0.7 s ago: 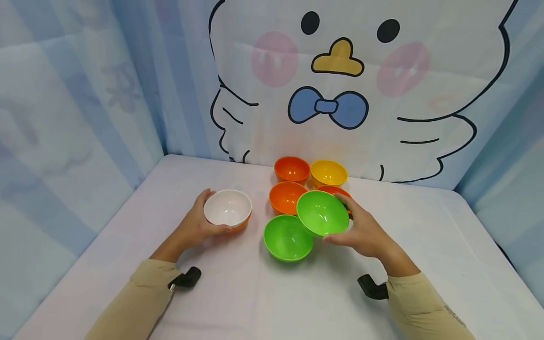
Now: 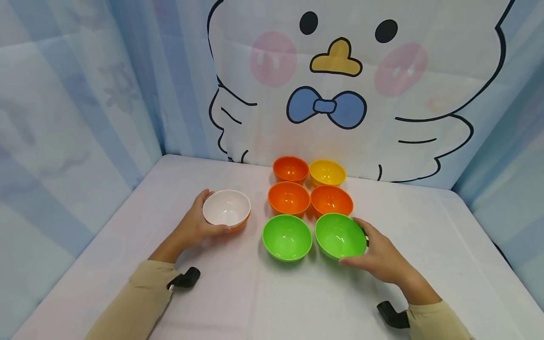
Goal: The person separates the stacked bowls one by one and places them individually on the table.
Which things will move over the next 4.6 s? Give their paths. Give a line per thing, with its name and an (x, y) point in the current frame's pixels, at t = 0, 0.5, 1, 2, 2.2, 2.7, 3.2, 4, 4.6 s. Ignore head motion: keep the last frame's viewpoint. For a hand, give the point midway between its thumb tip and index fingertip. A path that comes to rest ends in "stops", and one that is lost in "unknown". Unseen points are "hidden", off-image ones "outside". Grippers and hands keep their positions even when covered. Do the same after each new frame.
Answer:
white bowl: (226, 209) (226, 209) (226, 209) (226, 209) (226, 209) (226, 209) (224, 208) (221, 205) (229, 193)
right hand: (346, 236) (342, 241) (342, 241) (283, 205) (264, 198) (240, 199) (237, 205) (232, 203) (239, 189)

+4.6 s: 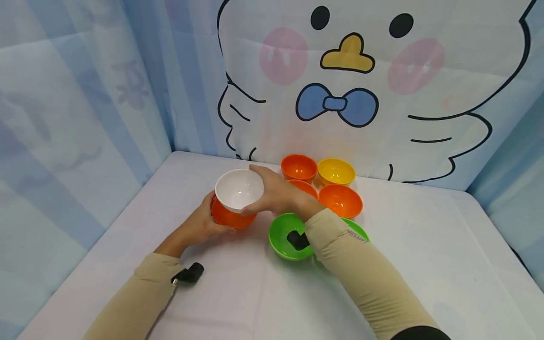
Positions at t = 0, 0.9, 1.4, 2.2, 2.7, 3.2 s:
white bowl: (239, 191) (317, 180) (364, 194) (386, 220) (385, 226) (384, 226)
right hand: (247, 187) (323, 179) (368, 194) (390, 219) (388, 225) (389, 225)

